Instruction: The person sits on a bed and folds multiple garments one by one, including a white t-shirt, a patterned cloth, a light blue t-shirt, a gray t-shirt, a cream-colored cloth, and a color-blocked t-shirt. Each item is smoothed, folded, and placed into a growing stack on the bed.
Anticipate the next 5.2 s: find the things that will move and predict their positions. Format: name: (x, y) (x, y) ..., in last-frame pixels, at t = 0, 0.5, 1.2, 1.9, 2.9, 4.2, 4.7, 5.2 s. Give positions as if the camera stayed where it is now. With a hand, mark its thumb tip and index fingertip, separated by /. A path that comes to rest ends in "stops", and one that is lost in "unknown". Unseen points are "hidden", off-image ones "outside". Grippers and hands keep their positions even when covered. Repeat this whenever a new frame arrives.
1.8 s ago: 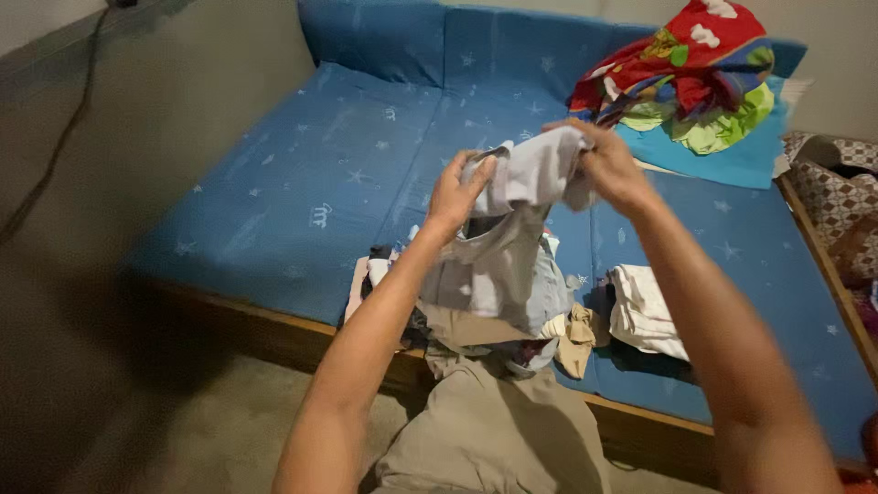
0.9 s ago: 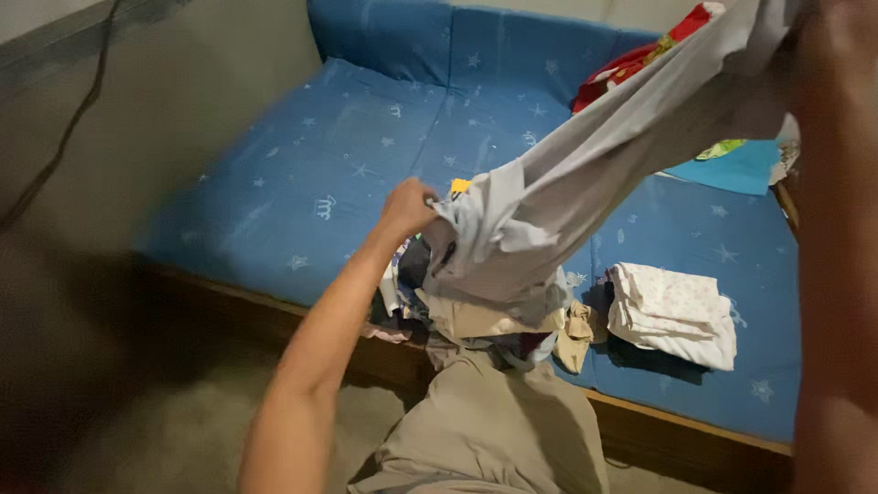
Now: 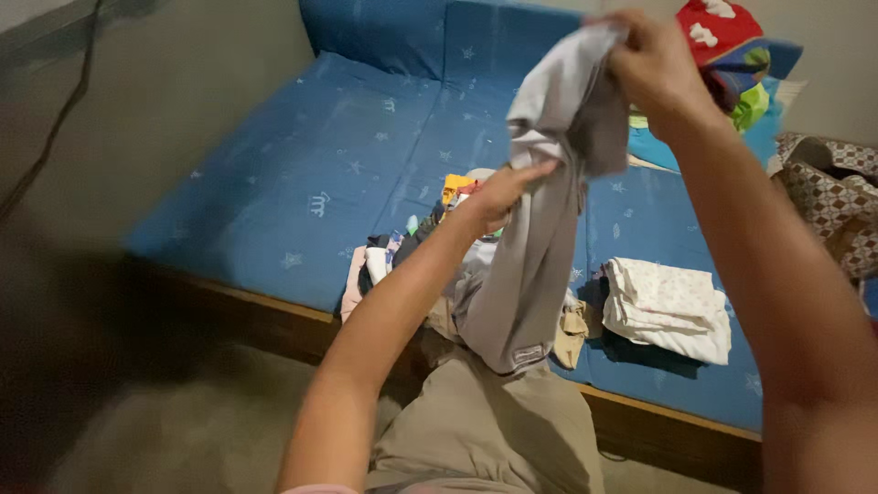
light blue t-shirt: (546, 206) (528, 226) (528, 221) (557, 207) (523, 202) (556, 181) (562, 163) (549, 184)
left hand: (553, 161)/(566, 162) (526, 111)/(556, 124) (550, 154)/(522, 137) (482, 157)/(476, 151) (445, 139)/(441, 122) (383, 102)/(379, 85) (374, 116)/(383, 89) (363, 108)/(362, 104)
right hand: (611, 56)/(592, 29) (560, 195)/(544, 179) (580, 111)/(568, 128) (671, 47)/(650, 61) (655, 181)/(667, 107) (794, 80)/(806, 68) (777, 114)/(795, 94) (779, 118)/(789, 117)

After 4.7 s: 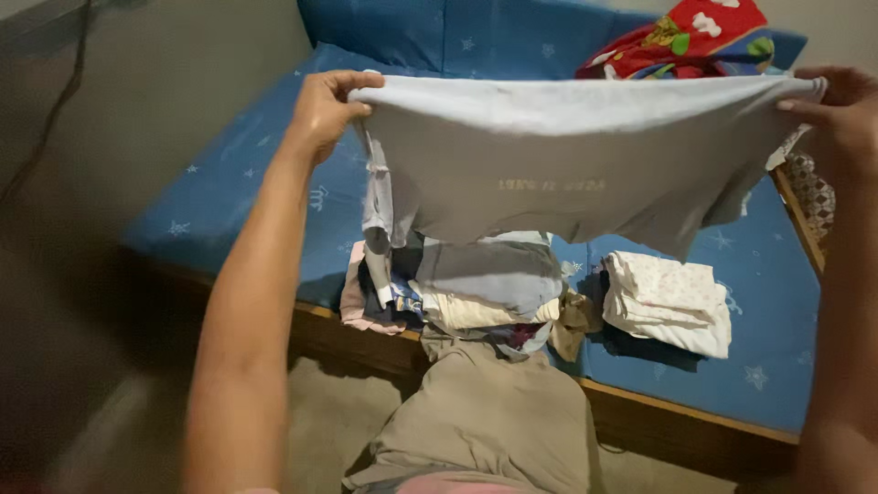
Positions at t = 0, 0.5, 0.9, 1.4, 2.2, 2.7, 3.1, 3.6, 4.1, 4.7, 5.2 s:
light blue t-shirt: (562, 158) (550, 179) (545, 185) (511, 212) (490, 208) (483, 202) (502, 181) (521, 168) (527, 179) (527, 203) (496, 202)
left hand: (372, 111)/(381, 83) (361, 103)/(360, 98) (356, 83)/(357, 94) (453, 98)/(455, 104) (497, 126)/(517, 111) (481, 114)/(507, 104) (449, 107)/(455, 99) (432, 88)/(446, 69) (475, 163)/(470, 99) (460, 144)/(460, 142) (437, 121)/(445, 128)
right hand: (782, 108)/(801, 87) (784, 112)/(794, 110) (784, 103)/(790, 108) (615, 107)/(612, 107) (543, 110)/(540, 105) (522, 265)/(510, 204) (582, 204)/(582, 151) (610, 148)/(631, 84) (625, 125)/(628, 101) (608, 133)/(598, 138) (587, 160)/(573, 163)

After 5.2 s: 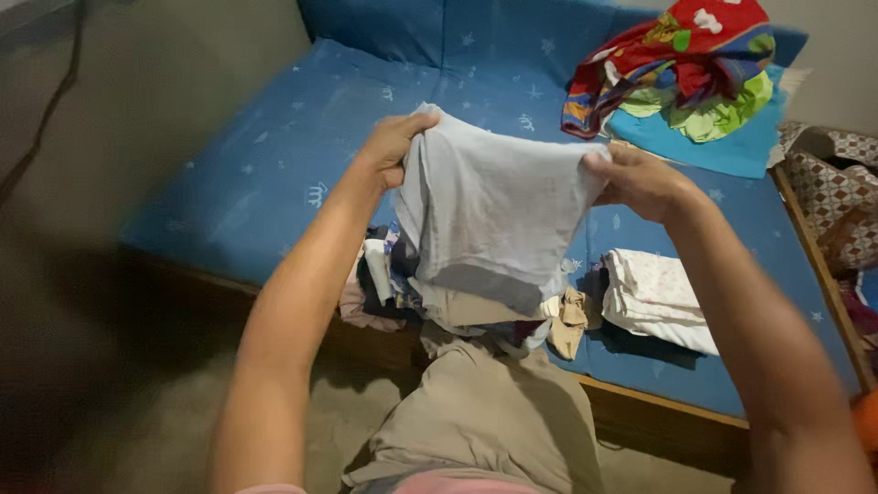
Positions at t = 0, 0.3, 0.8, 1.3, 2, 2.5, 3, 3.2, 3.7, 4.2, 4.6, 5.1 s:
light blue t-shirt: (494, 199) (522, 186) (532, 173) (534, 177) (555, 170) (579, 189) (610, 175) (627, 181) (650, 218) (651, 276) (651, 271) (659, 263)
left hand: (435, 118)/(443, 124) (435, 114)/(451, 119) (456, 149)/(423, 114) (463, 168)/(470, 133) (482, 146)/(477, 131) (497, 168)/(496, 154) (513, 213)/(513, 192) (515, 232)/(506, 213) (488, 284)/(490, 255) (484, 282)/(490, 252) (484, 280)/(486, 261) (486, 275)/(485, 267)
right hand: (586, 157)/(572, 160) (616, 124)/(620, 104) (634, 130)/(645, 95) (625, 156)/(635, 119) (657, 122)/(667, 116) (622, 170)/(646, 136) (650, 139)/(650, 124) (662, 147)/(651, 128) (673, 191)/(677, 184) (708, 267)/(744, 255) (626, 282)/(640, 264) (580, 258)/(582, 249)

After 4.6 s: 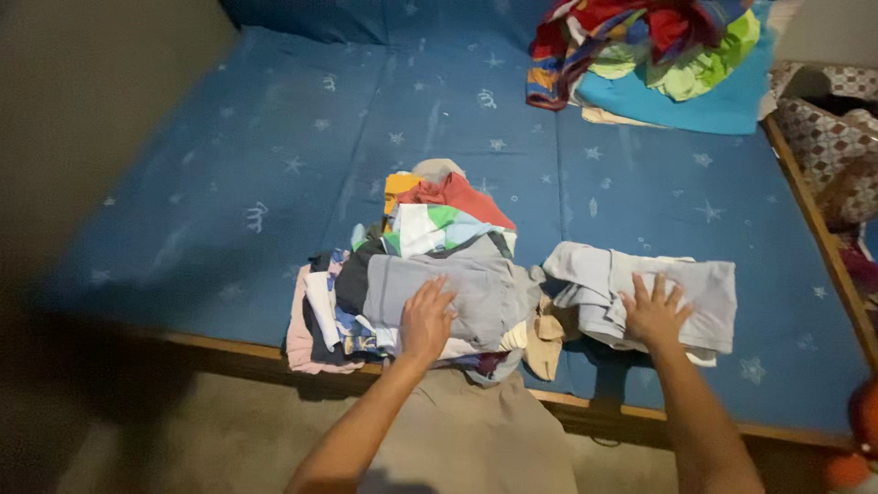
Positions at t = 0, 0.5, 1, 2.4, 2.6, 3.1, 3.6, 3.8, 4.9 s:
light blue t-shirt: (645, 295) (652, 304) (627, 393) stops
gray and black t-shirt: (450, 290) (450, 290) (455, 286) (471, 256) (458, 270) (452, 233) (491, 225) (494, 220) (536, 195)
left hand: (453, 317)/(453, 294) (455, 310)/(454, 301) (443, 304)/(437, 260) (435, 238)/(442, 220) (440, 189)/(443, 179) (395, 133)/(410, 142) (376, 126)/(390, 121) (444, 219)/(414, 166) (451, 333)/(451, 290)
right hand: (618, 293)/(633, 269) (563, 273)/(566, 261) (478, 273)/(490, 266) (539, 131)/(552, 97) (475, 165)/(482, 145) (491, 204)/(481, 196) (633, 26)/(613, 13) outside outside

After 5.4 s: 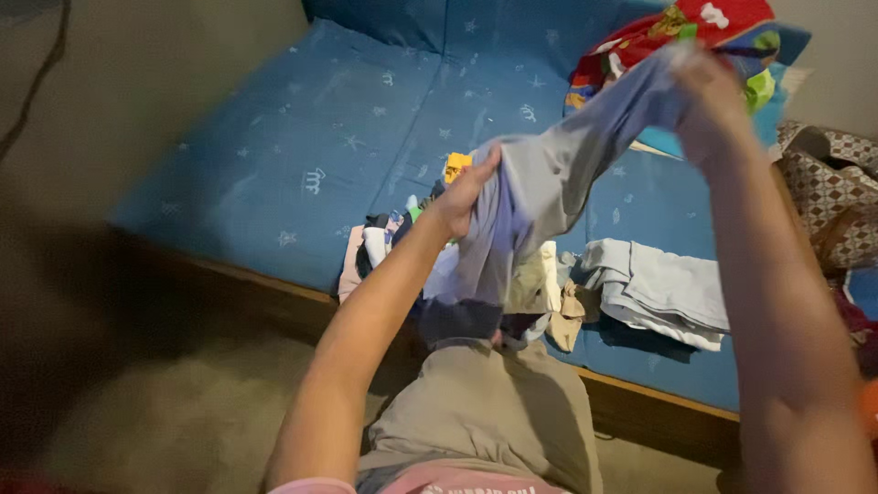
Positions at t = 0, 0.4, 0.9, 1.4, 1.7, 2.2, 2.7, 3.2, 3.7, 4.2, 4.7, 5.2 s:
gray and black t-shirt: (535, 192) (519, 200) (504, 217) (542, 190) (539, 193) (563, 163) (541, 142) (543, 138) (551, 148) (556, 156) (529, 201) (495, 209)
left hand: (495, 148)/(529, 164) (497, 102)/(538, 115) (502, 136)/(519, 150) (431, 122)/(446, 127) (419, 119)/(435, 115) (426, 121)/(439, 108) (363, 67)/(364, 43) (348, 48)/(340, 9) (331, 68)/(333, 42) (333, 66)/(333, 54) (391, 82)/(389, 87) (508, 78)/(501, 75)
right hand: (679, 63)/(661, 65) (583, 183)/(552, 215) (578, 185)/(565, 190) (739, 84)/(719, 83) (776, 52)/(761, 61) (791, 43)/(769, 28) (783, 62)/(791, 49) (762, 93)/(788, 56) (796, 86)/(799, 77) (823, 77)/(838, 68) (706, 109)/(711, 106) (577, 102)/(578, 98)

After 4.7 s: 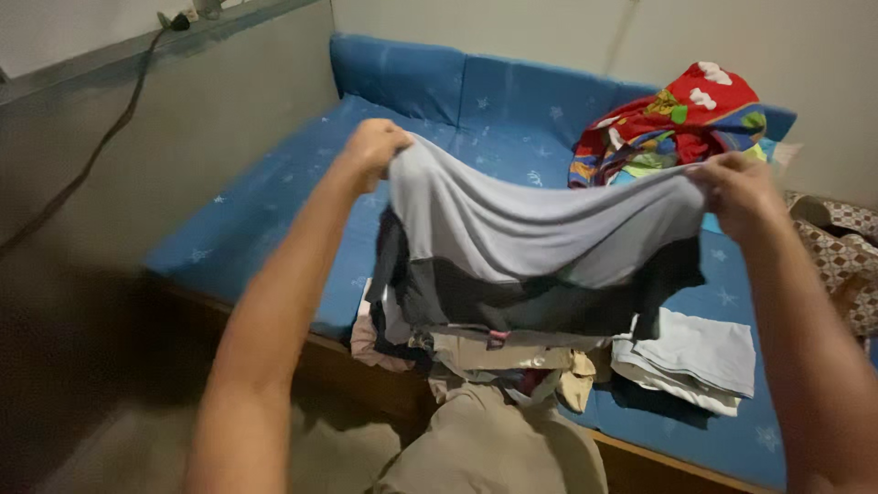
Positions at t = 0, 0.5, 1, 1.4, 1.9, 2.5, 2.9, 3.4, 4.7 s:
gray and black t-shirt: (535, 247) (503, 253) (499, 247) (498, 245) (491, 231) (517, 229) (517, 229) (525, 244) (521, 242)
left hand: (411, 140)/(409, 144) (514, 138)/(508, 136) (542, 180)/(522, 144) (529, 152)/(522, 135) (500, 122)/(500, 108) (473, 129)/(469, 118) (459, 121)/(456, 112) (473, 204)/(475, 141) (446, 159)/(473, 206)
right hand: (695, 167)/(700, 164) (576, 159)/(577, 156) (559, 139)/(542, 144) (535, 177)/(543, 155) (535, 250)/(541, 235) (600, 203)/(602, 171) (604, 178)/(606, 150) (608, 176)/(608, 158) (609, 159)/(613, 170)

